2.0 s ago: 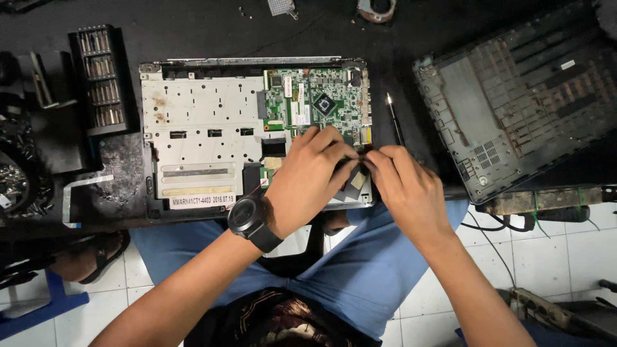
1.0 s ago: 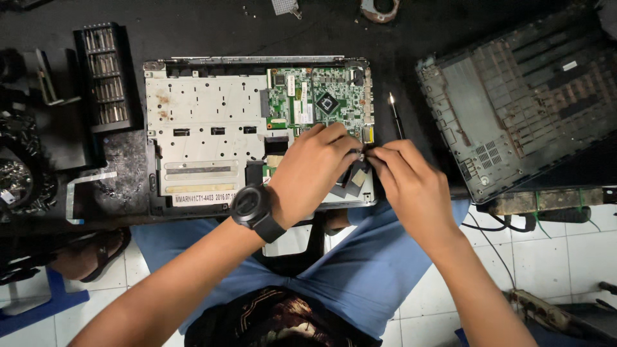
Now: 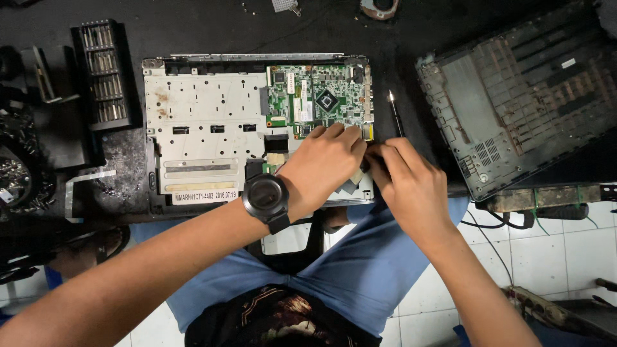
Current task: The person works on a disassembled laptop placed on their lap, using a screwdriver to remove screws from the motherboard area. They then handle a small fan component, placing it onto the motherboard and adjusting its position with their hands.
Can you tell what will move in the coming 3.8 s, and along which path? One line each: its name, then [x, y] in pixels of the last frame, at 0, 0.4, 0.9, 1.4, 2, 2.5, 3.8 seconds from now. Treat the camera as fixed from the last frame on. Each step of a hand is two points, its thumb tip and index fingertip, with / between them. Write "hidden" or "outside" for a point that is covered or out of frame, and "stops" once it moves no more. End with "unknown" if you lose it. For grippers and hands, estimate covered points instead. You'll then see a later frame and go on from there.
left hand: [345, 154]/[354, 149] [345, 153]/[355, 145] [341, 193]/[341, 162] [335, 196]/[330, 185] [344, 201]/[343, 188] [336, 204]/[332, 192] [250, 254]/[259, 237]
right hand: [370, 158]/[375, 154] [370, 157]/[377, 151] [364, 192]/[383, 169] [348, 198]/[371, 170] [369, 187]/[374, 168] [363, 183]/[370, 167] [356, 200]/[351, 180]

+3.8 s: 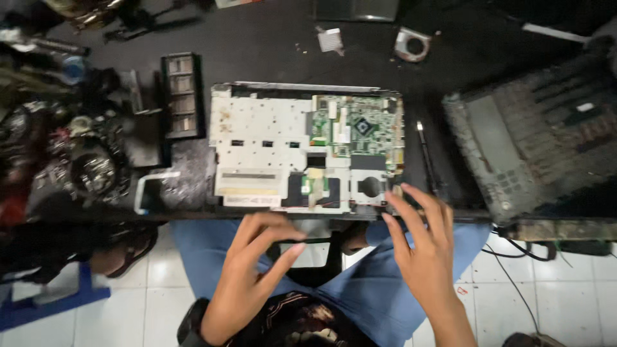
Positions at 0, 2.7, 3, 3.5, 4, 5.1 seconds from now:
small metal cooling fan: [413, 44] [372, 183] stops
left hand: [300, 250]/[307, 237] [231, 279]/[228, 289] [225, 273]/[224, 287] [343, 207]/[347, 187] [365, 193]/[365, 166] [363, 193]/[366, 164]
right hand: [389, 215]/[386, 196] [373, 175]/[368, 165] [369, 190]/[361, 167] [370, 195]/[366, 169] [395, 200]/[397, 187] [406, 204]/[395, 191]

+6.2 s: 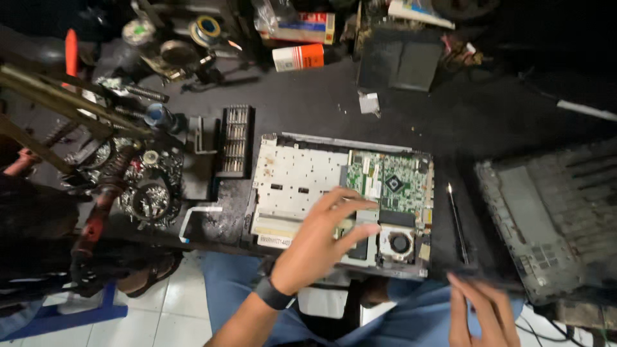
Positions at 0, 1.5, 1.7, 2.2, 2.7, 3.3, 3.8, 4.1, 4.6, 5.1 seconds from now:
black precision screwdriver: [458, 225] [458, 225] [458, 225] [475, 204] [428, 310] [398, 330] [390, 329] [388, 337] [418, 346] [472, 313]
left hand: [373, 228]/[377, 206] [347, 110]/[342, 112] [354, 104]/[349, 107] [344, 293]/[343, 304] [343, 308]/[344, 320] [361, 315]/[363, 320] [362, 320]/[364, 322] [359, 317]/[361, 320] [372, 302]/[373, 308] [404, 268]/[413, 281]
right hand: [454, 287]/[450, 278] [482, 273]/[483, 261] [470, 234]/[475, 214] [465, 202]/[469, 198] [423, 322]/[417, 304] [415, 344]/[395, 320] [414, 343]/[390, 320] [412, 345]/[387, 325] outside/[413, 340] [484, 335]/[465, 314]

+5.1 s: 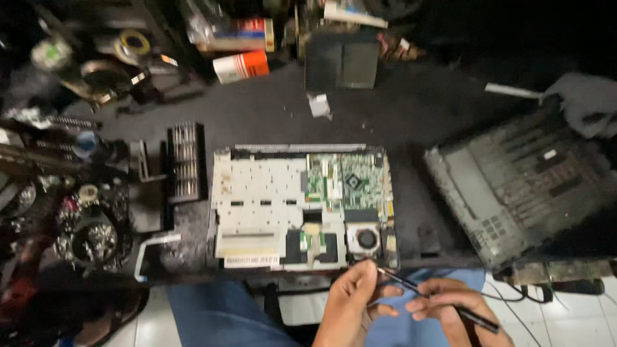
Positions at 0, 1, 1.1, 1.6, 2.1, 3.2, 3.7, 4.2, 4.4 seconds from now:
black precision screwdriver: [436, 299] [435, 291] [434, 290] [425, 268] [419, 258] [401, 252] [386, 252] [386, 247] hidden
left hand: [373, 263]/[383, 274] [382, 265]/[392, 261] [381, 266]/[391, 260] [383, 312]/[373, 260] [386, 314]/[376, 264] [398, 265]/[401, 241] [393, 262]/[385, 251] [371, 260]/[375, 227] [363, 257]/[369, 222]
right hand: [453, 314]/[434, 297] [443, 299]/[424, 286] [442, 295]/[424, 285] [430, 270]/[416, 266] [421, 259]/[409, 257] [403, 262]/[423, 256] [383, 255]/[424, 262] [421, 251]/[416, 255] [445, 253]/[412, 258]

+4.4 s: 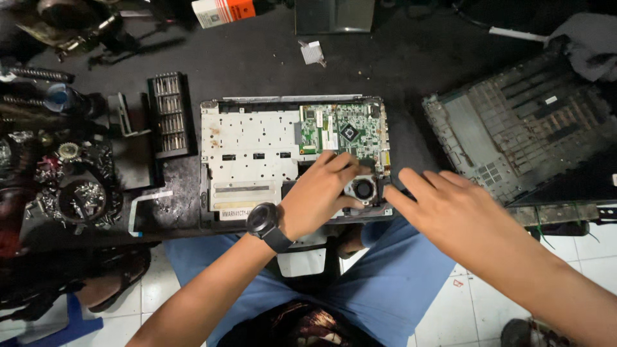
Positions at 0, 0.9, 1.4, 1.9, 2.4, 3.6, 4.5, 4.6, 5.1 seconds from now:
black precision screwdriver: hidden hidden [385, 181] [364, 169] [362, 167] [377, 172] [419, 243] [419, 240] [414, 199]
small square silver heatsink plate: [311, 52] [311, 52] [311, 52] [311, 52] [311, 52] [311, 52] [313, 56] [314, 53] [355, 241]
left hand: [363, 207]/[369, 173] [361, 203]/[367, 171] [243, 276]/[251, 270] [242, 275]/[250, 268] [248, 276]/[256, 269] [252, 275]/[252, 286] [315, 65]/[313, 41] [317, 65]/[313, 44] [346, 242]/[341, 243]
right hand: [446, 198]/[413, 204] [399, 207]/[422, 202] [374, 202]/[375, 174] [361, 193]/[369, 172] [359, 193]/[368, 174] [366, 203]/[372, 171] [419, 250]/[413, 238] [419, 246]/[414, 236] [382, 239]/[368, 248]

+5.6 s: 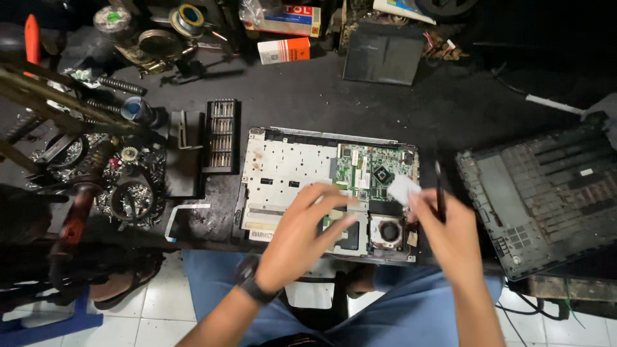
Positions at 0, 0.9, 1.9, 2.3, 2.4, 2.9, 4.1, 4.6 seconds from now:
black precision screwdriver: [441, 193] [392, 182] [400, 176] [435, 179] [436, 180] [403, 178] [418, 174] [406, 172]
small square silver heatsink plate: [403, 190] [385, 170] [387, 173] [403, 171] [392, 164] [382, 173] stops
left hand: [353, 218]/[355, 200] [373, 179]/[369, 165] [374, 173]/[369, 170] [392, 172]/[389, 164] [381, 163]/[383, 161] [382, 165]/[383, 163] [376, 177]/[376, 149] [379, 178]/[378, 156]
right hand: [407, 201]/[411, 205] [384, 187]/[397, 170] [384, 181]/[399, 169] [403, 178]/[406, 182] [410, 177]/[414, 174] [392, 188]/[402, 171] [409, 173]/[412, 162] [394, 179]/[403, 168]

